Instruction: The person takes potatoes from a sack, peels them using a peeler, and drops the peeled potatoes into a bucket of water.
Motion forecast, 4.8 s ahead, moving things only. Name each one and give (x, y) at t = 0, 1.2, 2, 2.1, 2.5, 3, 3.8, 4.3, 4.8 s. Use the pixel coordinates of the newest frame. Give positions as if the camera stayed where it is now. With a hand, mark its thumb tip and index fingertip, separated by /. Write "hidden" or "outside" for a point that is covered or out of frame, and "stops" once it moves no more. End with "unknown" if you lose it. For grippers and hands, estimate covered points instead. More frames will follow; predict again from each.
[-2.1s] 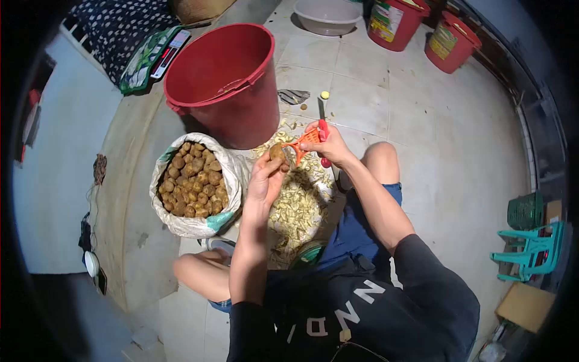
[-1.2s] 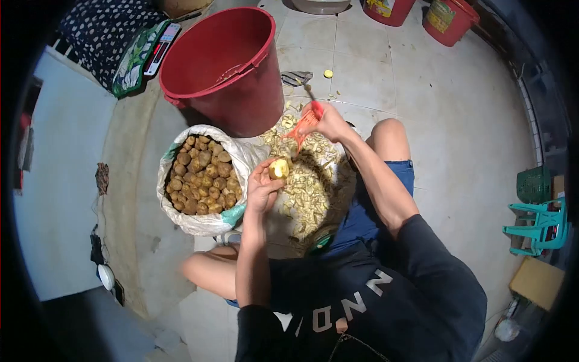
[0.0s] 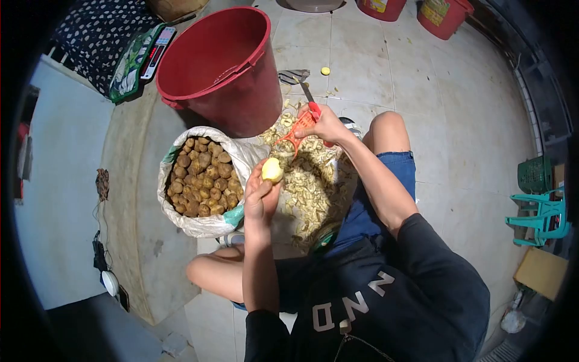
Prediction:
orange peeler: (299, 129) (297, 130) (295, 130) (295, 131) (281, 151) (281, 164) (290, 135) (280, 165) (286, 148)
red-handled knife: (314, 109) (310, 107) (313, 106) (312, 107) (295, 132) (290, 145) (305, 113) (289, 146) (300, 125)
small potato: (272, 170) (272, 176) (266, 174) (263, 170) (259, 179) (272, 180) (274, 183) stops
left hand: (268, 182)/(267, 160) (272, 184)/(270, 159) (266, 184)/(265, 162) (257, 171)/(263, 158) (246, 176)/(258, 166) (262, 172)/(271, 166) (262, 173)/(274, 168) (268, 172)/(274, 171) (263, 174)/(275, 169)
right hand: (295, 136)/(298, 120) (292, 137)/(294, 118) (291, 136)/(294, 117) (292, 140)/(294, 119) (278, 160)/(281, 136) (281, 171)/(278, 143) (286, 138)/(289, 118) (280, 170)/(275, 144) (283, 152)/(284, 131)

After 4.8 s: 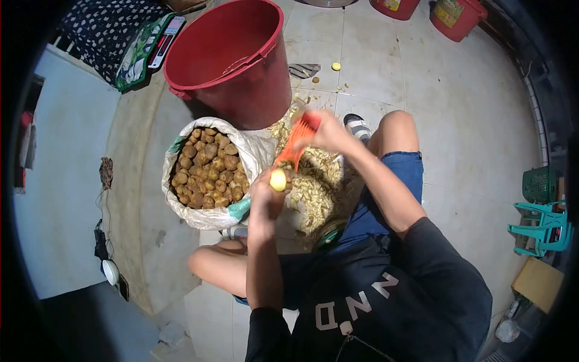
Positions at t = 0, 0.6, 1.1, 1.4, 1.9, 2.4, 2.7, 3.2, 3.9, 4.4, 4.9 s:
orange peeler: (296, 143) (297, 139) (301, 131) (303, 128) (301, 136) (306, 130) (302, 132) (307, 126) (310, 124) (318, 130) (307, 131)
red-handled knife: (311, 120) (309, 117) (313, 108) (318, 103) (316, 108) (319, 104) (315, 107) (324, 99) (329, 100) (336, 103) (318, 112)
small potato: (279, 180) (277, 169) (273, 171) (277, 171) (279, 171) (278, 169) (277, 171) (278, 171) (266, 167) (241, 174) (222, 179)
left hand: (271, 169)/(283, 164) (284, 178)/(273, 160) (283, 179)/(270, 161) (287, 179)/(273, 163) (286, 180)/(273, 164) (286, 178)/(270, 160) (283, 182)/(270, 163) (284, 185)/(270, 164) (262, 172)/(261, 157) (223, 169)/(216, 161) (220, 166)/(216, 164)
right hand: (293, 148)/(295, 126) (295, 145)/(295, 124) (298, 133)/(299, 116) (299, 131)/(300, 115) (298, 140)/(298, 121) (304, 132)/(306, 113) (297, 138)/(297, 121) (301, 137)/(302, 118) (308, 126)/(310, 109) (319, 127)/(323, 111) (306, 130)/(310, 112)

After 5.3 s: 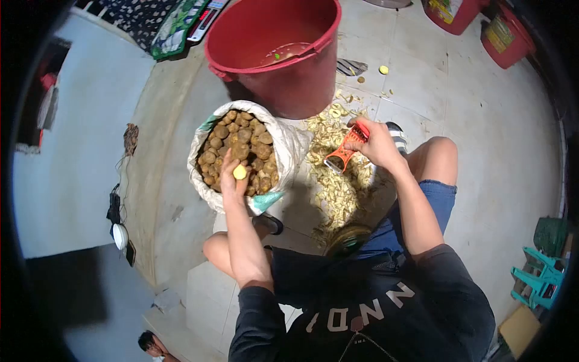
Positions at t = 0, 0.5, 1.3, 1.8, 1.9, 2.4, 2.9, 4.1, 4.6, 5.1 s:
orange peeler: (348, 147) (337, 150) (343, 144) (336, 154) (342, 145) (341, 145) (342, 143) (339, 145) (339, 149) (338, 151)
small potato: (240, 172) (305, 185) (296, 183) (295, 181) (297, 181) hidden hidden (295, 181) (298, 183) (292, 182)
oval potato: (240, 150) (317, 167) (312, 176) (311, 173) (311, 175) (307, 172) (308, 172) (311, 172) (315, 178) (308, 177)
left hand: (237, 161)/(233, 148) (316, 175)/(317, 149) (308, 192)/(312, 160) (308, 185)/(308, 159) (306, 187)/(309, 160) (302, 185)/(308, 162) (303, 185)/(309, 159) (306, 187)/(312, 163) (314, 195)/(313, 163) (303, 194)/(310, 163)
right hand: (347, 147)/(354, 126) (334, 155)/(342, 139) (340, 146)/(347, 130) (332, 157)/(338, 140) (337, 149)/(344, 133) (337, 154)/(342, 137) (339, 147)/(345, 130) (333, 155)/(339, 137) stops

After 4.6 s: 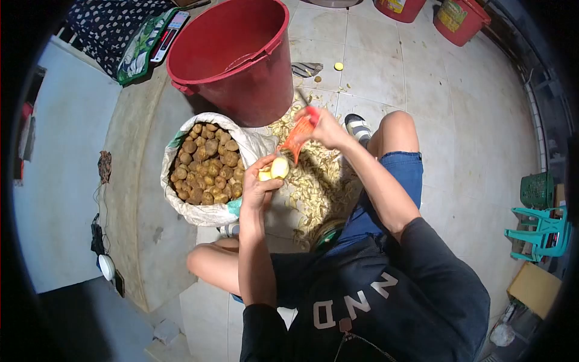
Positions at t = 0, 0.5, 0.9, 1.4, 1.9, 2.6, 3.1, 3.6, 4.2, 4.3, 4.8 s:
orange peeler: (299, 137) (297, 137) (299, 133) (299, 132) (295, 142) (300, 132) (302, 125) (299, 132) (300, 146) (306, 128) (307, 121)
red-handled knife: (311, 113) (312, 112) (313, 112) (313, 111) (308, 116) (318, 107) (322, 103) (319, 108) (312, 113) (321, 103) (329, 101)
small potato: (264, 176) (258, 174) (262, 172) (259, 174) (260, 174) (263, 177) (266, 180) (267, 179) (264, 179) (273, 190) (270, 186)
oval potato: (280, 167) (272, 166) (274, 164) (271, 164) (275, 167) (267, 165) (267, 161) (265, 161) (283, 172) (280, 170) (268, 163)
left hand: (282, 184)/(276, 155) (269, 183)/(273, 154) (275, 181)/(275, 154) (268, 179)/(266, 151) (274, 183)/(272, 153) (262, 180)/(265, 149) (260, 178)/(269, 150) (260, 171)/(260, 150) (281, 182)/(278, 158) (274, 181)/(277, 159) (253, 175)/(265, 153)
right hand: (295, 141)/(297, 123) (293, 143)/(294, 122) (295, 139)/(298, 120) (296, 141)/(300, 124) (293, 149)/(295, 129) (296, 137)/(298, 118) (299, 128)/(305, 111) (296, 134)/(299, 116) (300, 146)/(298, 126) (302, 133)/(304, 116) (302, 125)/(308, 108)

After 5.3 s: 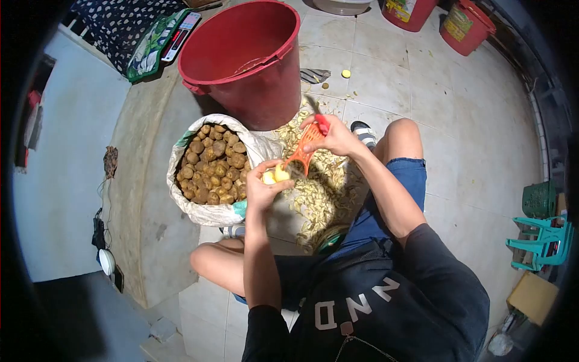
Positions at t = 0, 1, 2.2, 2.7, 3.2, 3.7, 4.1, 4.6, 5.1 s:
orange peeler: (307, 147) (310, 142) (328, 126) (312, 139) (317, 142) (312, 143) (298, 148) (309, 136) (306, 141)
red-handled knife: (321, 121) (319, 121) (347, 104) (329, 110) (331, 117) (325, 120) (311, 129) (324, 118) (322, 119)
oval potato: (281, 173) (294, 175) hidden hidden hidden hidden hidden hidden hidden
round potato: hidden hidden hidden hidden hidden (242, 166) (279, 168) (284, 174) (282, 166)
left hand: (292, 182)/(281, 162) (303, 190)/(295, 169) (266, 131)/(257, 121) (279, 197)/(260, 181) (254, 185)/(251, 179) (250, 176)/(241, 157) (277, 176)/(279, 157) (283, 187)/(283, 164) (276, 174)/(275, 159)
right hand: (304, 150)/(304, 131) (308, 151)/(308, 134) (326, 126)/(330, 110) (312, 136)/(317, 120) (316, 137)/(323, 124) (311, 144)/(318, 129) (294, 154)/(300, 140) (305, 143)/(310, 128) (302, 146)/(308, 132)

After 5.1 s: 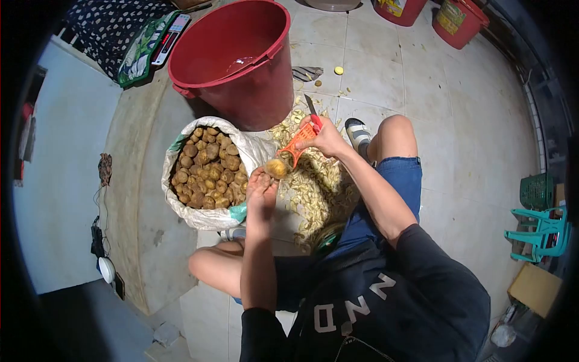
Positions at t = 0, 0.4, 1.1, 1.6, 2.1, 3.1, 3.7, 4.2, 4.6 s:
orange peeler: (299, 142) (293, 152) (303, 138) (301, 140) (298, 143) (295, 153) (291, 158) stops
red-handled knife: (315, 119) (304, 129) (316, 119) (314, 119) (313, 120) (306, 130) (302, 134) (298, 140) (299, 134)
round potato: (276, 168) (278, 172) (276, 175) (278, 176) (276, 168) (275, 181) (269, 178) (273, 179) (275, 177)
left hand: (271, 176)/(269, 161) (280, 180)/(277, 159) (278, 183)/(270, 164) (285, 186)/(272, 165) (275, 178)/(267, 163) (276, 177)/(280, 173) (280, 185)/(269, 165) (284, 187)/(271, 166) (279, 186)/(269, 167)
right hand: (296, 147)/(301, 132) (290, 160)/(292, 142) (297, 145)/(301, 131) (296, 151)/(298, 132) (295, 152)/(296, 132) (294, 157)/(298, 141) (288, 163)/(291, 146) (287, 166)/(290, 146) (289, 160)/(290, 143)

